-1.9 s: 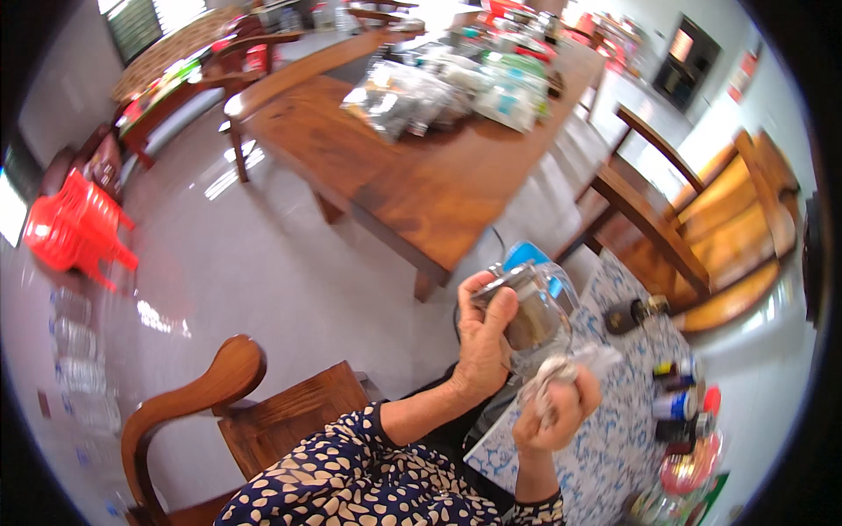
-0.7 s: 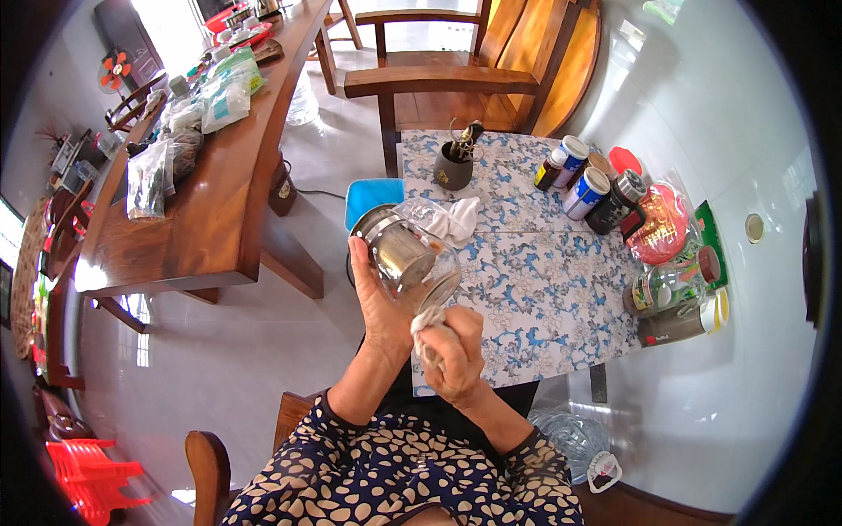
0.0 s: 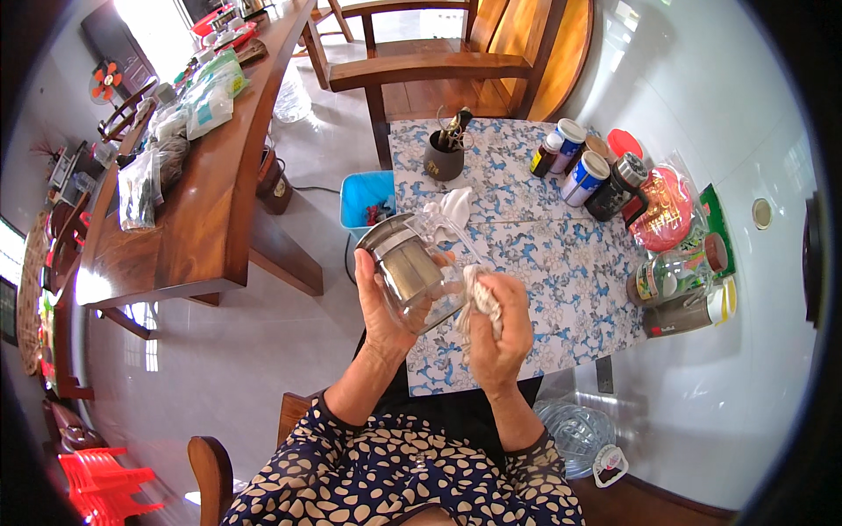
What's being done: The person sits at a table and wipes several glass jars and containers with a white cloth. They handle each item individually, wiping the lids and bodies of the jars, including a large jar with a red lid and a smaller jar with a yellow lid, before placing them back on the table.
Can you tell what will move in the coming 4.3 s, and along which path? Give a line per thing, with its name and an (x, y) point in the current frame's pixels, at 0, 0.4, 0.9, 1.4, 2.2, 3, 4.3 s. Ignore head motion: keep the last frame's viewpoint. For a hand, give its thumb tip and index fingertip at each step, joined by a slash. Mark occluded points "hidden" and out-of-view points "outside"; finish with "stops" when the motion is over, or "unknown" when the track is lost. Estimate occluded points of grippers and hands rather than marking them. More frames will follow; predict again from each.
small glass teapot with steel infuser and lid: (413, 270) (420, 273) (443, 269) (449, 310) (439, 326) (434, 304) (451, 298)
off-white wiping cloth: (479, 305) (484, 314) (496, 313) (498, 291) (486, 298) (491, 325) (501, 308)
left hand: (346, 253)/(413, 229) (353, 259)/(419, 232) (390, 247)/(433, 228) (429, 299)/(428, 249) (409, 331)/(435, 271) (391, 295)/(425, 240) (473, 311)/(444, 259)
right hand: (478, 305)/(484, 279) (484, 313)/(489, 293) (492, 315)/(502, 298) (494, 294)/(489, 275) (476, 307)/(479, 285) (486, 321)/(489, 297) (487, 325)/(495, 301)

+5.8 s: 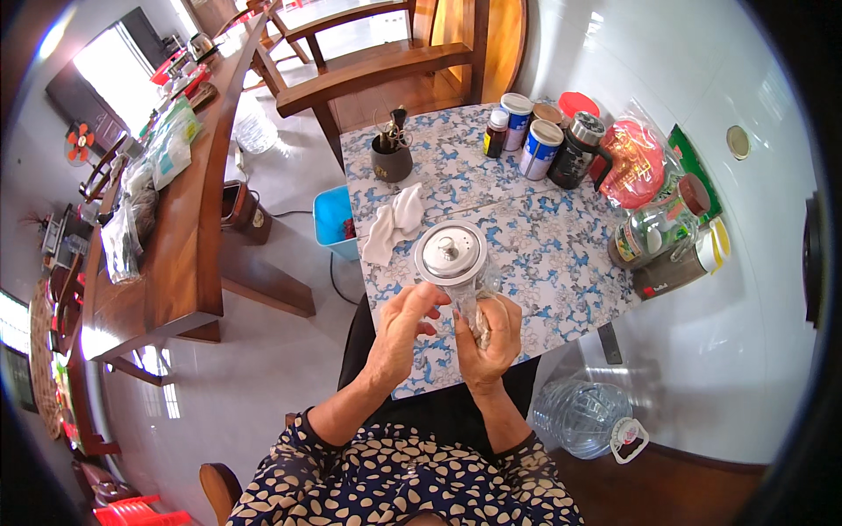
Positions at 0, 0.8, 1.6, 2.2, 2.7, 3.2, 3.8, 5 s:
small glass teapot with steel infuser and lid: (453, 270) (447, 281) (433, 289) (416, 301) (417, 308) (434, 332) (417, 308) (417, 291)
off-white wiping cloth: (484, 320) (502, 305) (470, 321) (447, 295) (438, 314) (464, 305) (477, 320) (469, 323)
left hand: (425, 287)/(443, 300) (437, 316)/(439, 315) (419, 288)/(424, 306) (379, 300)/(404, 303) (380, 304)/(402, 304) (392, 313)/(419, 306) (364, 290)/(395, 293) (358, 285)/(391, 295)
right hand: (458, 312)/(479, 301) (483, 306)/(496, 291) (471, 328)/(469, 304) (451, 299)/(449, 276) (449, 318)/(441, 298) (457, 313)/(446, 293) (480, 324)/(479, 294) (488, 302)/(476, 279)

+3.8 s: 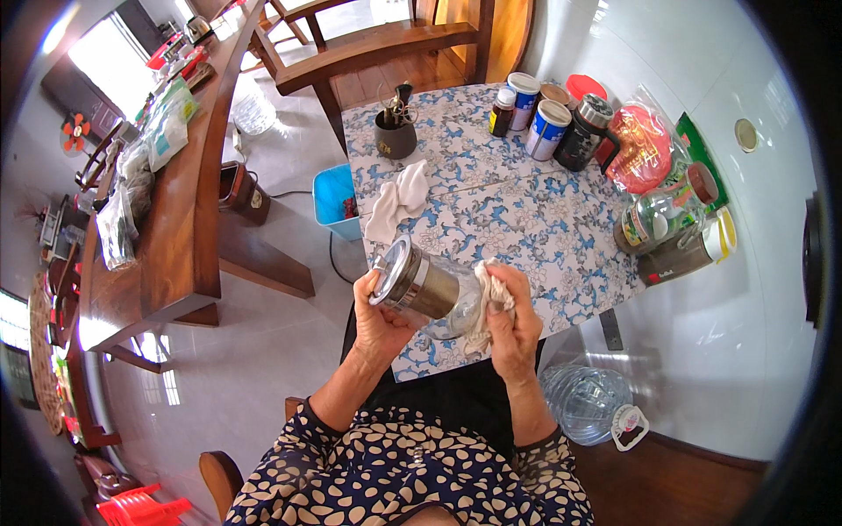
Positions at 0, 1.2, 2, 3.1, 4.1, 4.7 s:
small glass teapot with steel infuser and lid: (425, 288) (425, 270) (432, 265) (461, 328) (504, 152) (514, 133)
off-white wiping cloth: (488, 301) (479, 304) (482, 280) (490, 297) (517, 274) (516, 279)
left hand: (370, 269)/(402, 272) (363, 263)/(398, 274) (375, 258)/(411, 282) (416, 306)/(448, 308) (478, 147)/(486, 166) (494, 133)/(494, 157)
right hand: (490, 305)/(490, 274) (499, 282)/(486, 259) (470, 302)/(477, 263) (490, 302)/(461, 292) (520, 280)/(526, 263) (516, 287)/(524, 265)

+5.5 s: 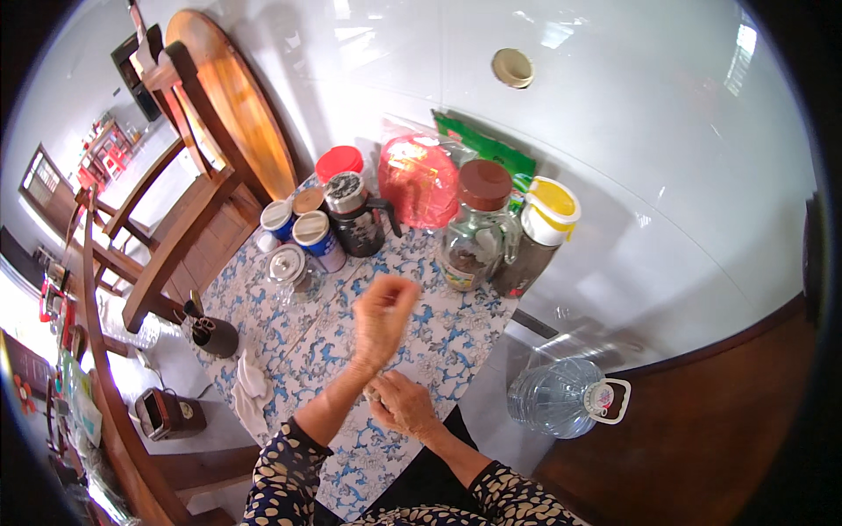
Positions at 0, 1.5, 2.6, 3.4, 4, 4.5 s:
off-white wiping cloth: (375, 391) (393, 370) (309, 449) (341, 478) (310, 419) (311, 479)
large glass jar with dark red lid: (476, 230) (296, 373) (323, 473) (339, 447) (340, 434) (329, 436)
left hand: (417, 292)/(411, 284) (271, 398)/(292, 409) (326, 506)/(312, 478) (372, 478)/(336, 475) (373, 459)/(341, 470) (370, 461)/(346, 455)
right hand: (376, 398)/(375, 385) (392, 373)/(395, 355) (321, 451)/(307, 438) (350, 483)/(326, 472) (317, 419)/(292, 401) (330, 487)/(295, 487)

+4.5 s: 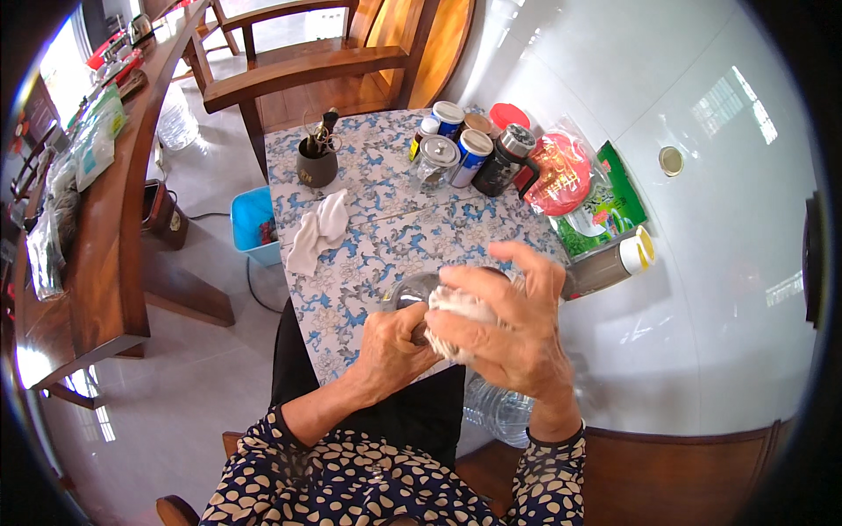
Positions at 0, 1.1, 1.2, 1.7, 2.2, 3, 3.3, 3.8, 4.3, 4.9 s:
off-white wiping cloth: (458, 320) (483, 309) (487, 291) (467, 334) (482, 278) (476, 272) (440, 323) (453, 293) (430, 265) (445, 321)
large glass jar with dark red lid: (428, 302) (435, 310) (433, 309) (429, 301) (438, 303) (423, 286) (423, 288) (424, 287) (407, 288) (402, 291)
left hand: (460, 342)/(434, 328) (459, 345)/(420, 341) (460, 342)/(420, 340) (458, 342)/(427, 333) (456, 340)/(422, 334) (436, 323)/(414, 301) (438, 322)/(413, 304) (424, 319)/(395, 252) (435, 309)/(396, 249) (429, 316)/(392, 246)
right hand: (457, 339)/(445, 320) (475, 332)/(471, 297) (475, 308)/(479, 267) (462, 345)/(456, 327) (473, 278)/(469, 248) (489, 267)/(468, 248) (456, 255)/(441, 253) (458, 283)/(452, 273) (432, 249)/(423, 250) (456, 311)/(461, 285)

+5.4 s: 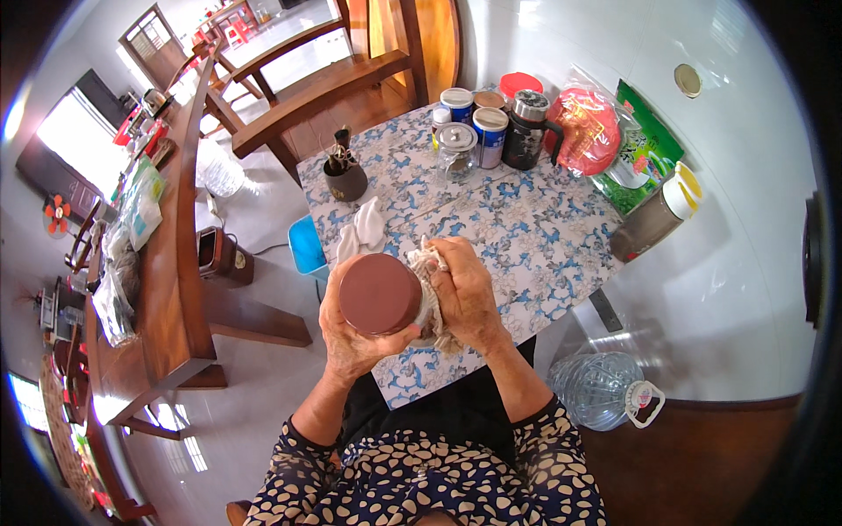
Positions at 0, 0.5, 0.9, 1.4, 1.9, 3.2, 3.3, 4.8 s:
off-white wiping cloth: (428, 283) (448, 325) (461, 291) (449, 330) (438, 299) (435, 362) (435, 356) (425, 284)
large glass jar with dark red lid: (385, 299) (390, 369) (426, 359) (433, 361) (435, 363) (420, 357) (420, 357) (376, 331)
left hand: (421, 325)/(369, 262) (405, 418)/(365, 365) (429, 415)/(424, 400) (435, 424)/(436, 424) (440, 427)/(442, 424) (423, 432)/(406, 403) (422, 432)/(404, 402) (399, 377)/(340, 309)
right hand: (438, 264)/(433, 243) (451, 323)/(453, 309) (463, 286)/(461, 279) (451, 337)/(449, 316) (441, 303)/(438, 285) (434, 371)/(436, 344) (435, 363)/(438, 336) (424, 285)/(429, 269)

